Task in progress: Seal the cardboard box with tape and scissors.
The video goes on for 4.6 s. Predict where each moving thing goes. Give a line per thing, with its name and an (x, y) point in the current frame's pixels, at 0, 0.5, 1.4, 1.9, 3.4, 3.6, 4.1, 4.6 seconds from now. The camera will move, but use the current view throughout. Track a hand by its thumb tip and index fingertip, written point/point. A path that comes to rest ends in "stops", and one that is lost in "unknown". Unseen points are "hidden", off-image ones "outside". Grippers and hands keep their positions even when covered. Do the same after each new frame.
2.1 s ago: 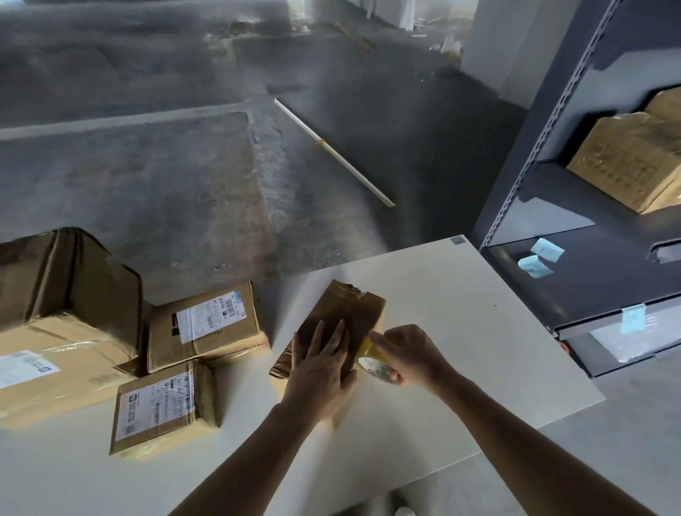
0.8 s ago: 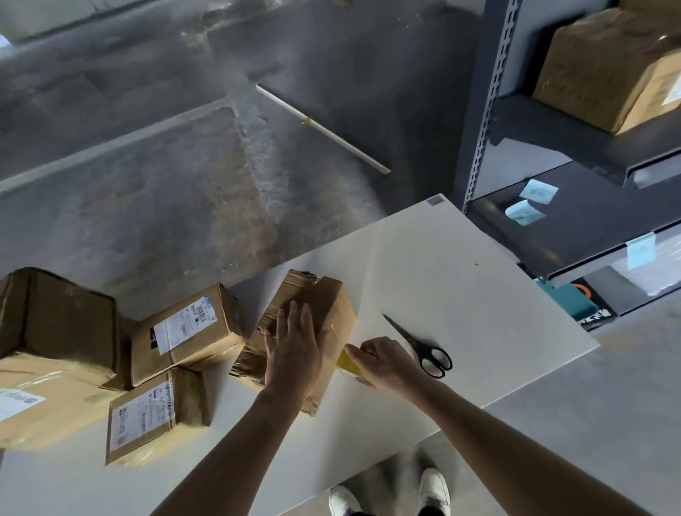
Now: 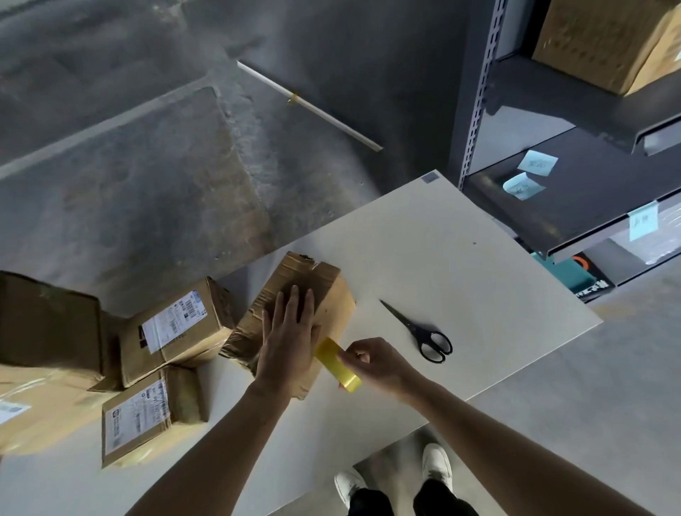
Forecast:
small brown cardboard box with creased flaps: (291, 322) (287, 319) (285, 319) (285, 319) (287, 304) (296, 299) (312, 300) (308, 305)
yellow tape roll: (338, 365) (330, 356) (322, 355) stops
black-handled scissors: (419, 333) (419, 333) (412, 326) (415, 330) (360, 276) (371, 279) (399, 303) (341, 291)
left hand: (317, 329)/(304, 297) (311, 323)/(308, 297) (380, 322)/(375, 313) (382, 339)/(376, 330) (290, 341)/(277, 310) (293, 336)/(285, 302) (293, 335)/(296, 296) (280, 344)/(266, 314)
right hand: (339, 350)/(343, 369) (337, 349)/(344, 364) (413, 335)/(418, 321) (428, 342)/(427, 329) (357, 288)/(351, 284) (366, 291)/(362, 287) (390, 319)/(386, 312) (355, 315)/(344, 296)

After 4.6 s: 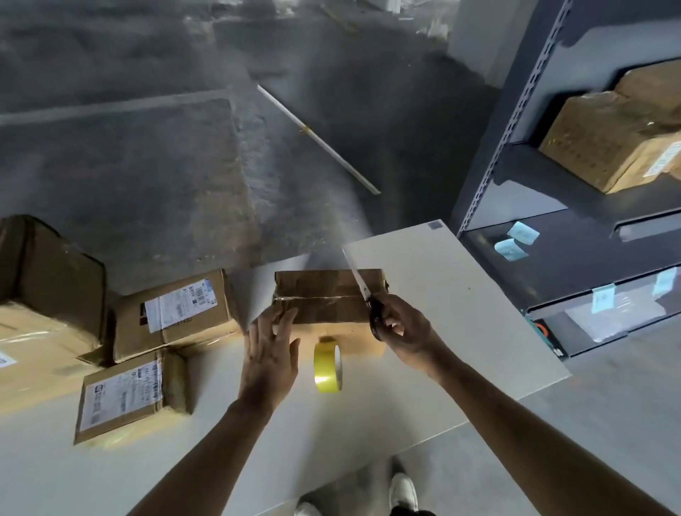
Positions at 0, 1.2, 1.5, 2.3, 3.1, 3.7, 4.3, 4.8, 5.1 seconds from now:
yellow tape roll: (328, 366) (327, 372) (327, 370) (328, 368) (323, 385) (329, 387) (348, 389) (373, 387) (371, 386)
black-handled scissors: (369, 300) (387, 353) (375, 346) (369, 342) (374, 349) (403, 376) (404, 380) hidden hidden
left hand: (294, 342)/(290, 310) (332, 346)/(336, 365) (334, 346)/(337, 364) (332, 342)/(333, 356) (328, 360)/(325, 355) (321, 365)/(320, 368) (331, 363)/(327, 362) (360, 355)/(355, 353) (362, 352)/(359, 347)
right hand: (376, 325)/(370, 306) (385, 365)/(390, 359) (375, 356)/(378, 355) (370, 354)/(368, 352) (381, 362)/(378, 356) (418, 385)/(421, 387) (413, 380)/(407, 374) (376, 371)/(363, 354) (376, 360)/(363, 354)

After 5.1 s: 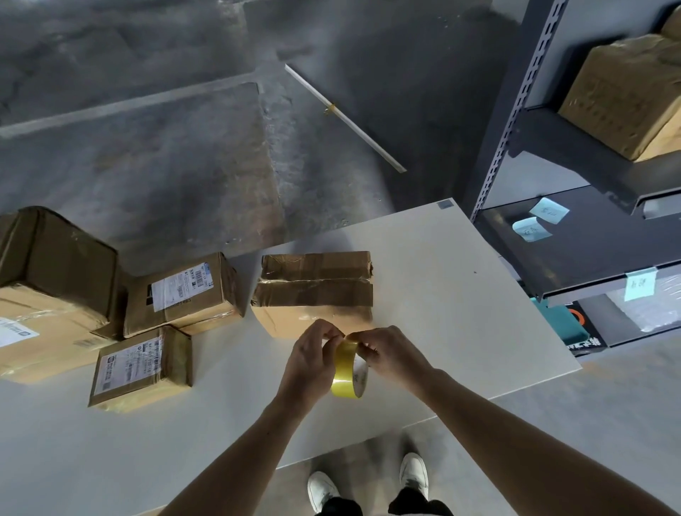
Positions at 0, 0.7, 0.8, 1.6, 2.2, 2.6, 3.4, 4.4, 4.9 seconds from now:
yellow tape roll: (349, 370) (345, 366) (345, 364) (347, 370) (348, 361) (339, 355) (393, 350) (451, 314) (446, 317)
left hand: (338, 336)/(336, 332) (331, 322)/(325, 318) (329, 322)/(324, 318) (343, 336)/(333, 314) (332, 324)/(332, 327) (326, 319)/(323, 319) (318, 310)/(317, 299) (411, 310)/(410, 312) (391, 290)/(389, 293)
right hand: (357, 345)/(344, 338) (357, 341)/(353, 334) (361, 328)/(364, 320) (353, 335)/(349, 341) (337, 328)/(337, 333) (335, 324)/(332, 326) (384, 333)/(379, 337) (441, 332)/(429, 330) (400, 280)/(396, 277)

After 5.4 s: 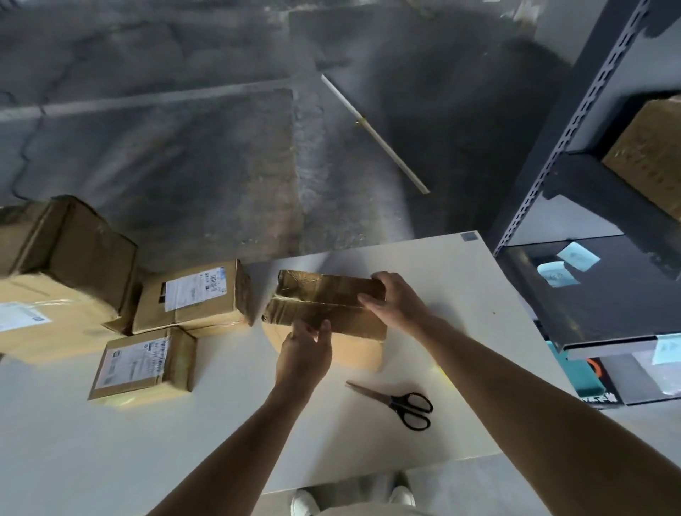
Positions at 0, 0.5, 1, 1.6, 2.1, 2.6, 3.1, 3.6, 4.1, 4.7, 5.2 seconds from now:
small brown cardboard box with creased flaps: (326, 317) (340, 316) (329, 321) (326, 319) (329, 317) (330, 316) (330, 316) (327, 314) (319, 322) (311, 334) (313, 334)
left hand: (325, 319)/(313, 319) (334, 319)/(308, 304) (320, 311)/(304, 293) (331, 336)/(304, 307) (329, 336)/(308, 306) (328, 338)/(302, 302) (327, 338)/(301, 303) (316, 321)/(291, 293) (286, 306)/(262, 300) (296, 312)/(263, 305) (270, 308)/(261, 310)
right hand: (359, 295)/(371, 278) (352, 325)/(366, 314) (330, 341)/(356, 332) (320, 315)/(362, 257) (329, 284)/(356, 263) (344, 257)/(355, 270) (333, 265)/(353, 267) (343, 255)/(361, 268) (364, 276)/(379, 290) (349, 309)/(377, 316) (376, 299)/(380, 318)

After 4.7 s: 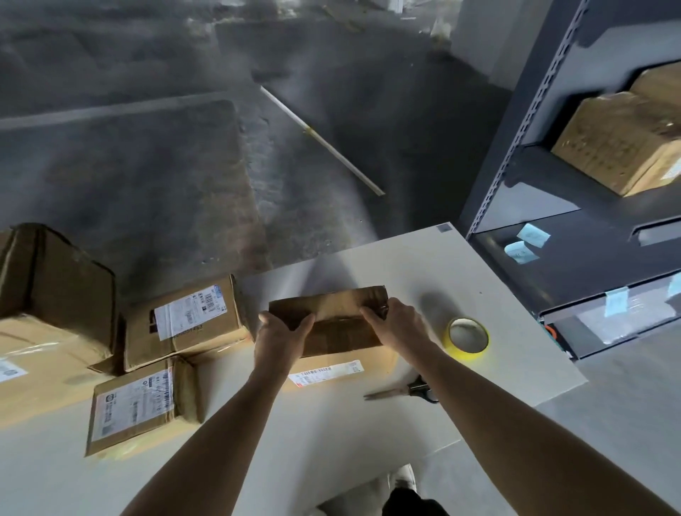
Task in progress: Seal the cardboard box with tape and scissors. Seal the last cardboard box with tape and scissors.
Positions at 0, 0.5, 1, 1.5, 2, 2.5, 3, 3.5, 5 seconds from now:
yellow tape roll: (466, 338) (466, 338) (466, 338) (469, 335) (475, 307) (461, 264) (393, 276) (301, 306) (313, 299)
left hand: (313, 317)/(275, 316) (285, 317)/(272, 322) (425, 293)/(422, 282) (454, 344)/(448, 333) (452, 319)/(447, 305) (428, 268)/(425, 268) (361, 268)/(361, 269) (264, 290)/(265, 290) (242, 296)/(243, 300)
right hand: (363, 306)/(387, 310) (389, 293)/(391, 311) (451, 291)/(446, 297) (458, 355)/(455, 327) (462, 322)/(459, 320) (441, 281)/(444, 276) (378, 287)/(380, 281) (295, 310)/(309, 316) (292, 301)/(333, 297)

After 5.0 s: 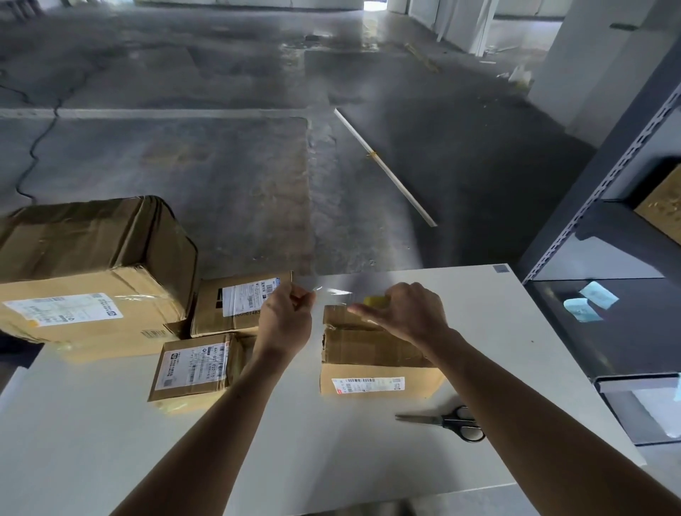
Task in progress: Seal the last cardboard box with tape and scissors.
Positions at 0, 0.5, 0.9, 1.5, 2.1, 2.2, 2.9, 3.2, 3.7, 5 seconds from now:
small brown cardboard box with creased flaps: (379, 352) (379, 352) (379, 352) (379, 352) (379, 349) (380, 350) (380, 348) (382, 349) (388, 346) (395, 349)
yellow tape roll: (377, 305) (363, 314) (354, 319) (352, 319) (352, 319) (351, 318) (357, 318) (360, 316) (369, 316) (409, 317)
left hand: (311, 290)/(310, 294) (293, 313)/(297, 320) (294, 327)/(297, 332) (317, 336)/(322, 349) (326, 338)/(319, 347) (326, 340)/(317, 352) (332, 314)/(346, 326) (333, 315)/(336, 319) (341, 318)/(333, 294) (369, 321)/(337, 290)
right hand: (356, 303)/(390, 309) (350, 294)/(365, 299) (338, 302)/(360, 312) (337, 305)/(361, 311) (340, 306)/(359, 309) (339, 306)/(357, 307) (342, 298)/(366, 314) (350, 296)/(372, 318) (360, 288)/(375, 320) (396, 297)/(406, 314)

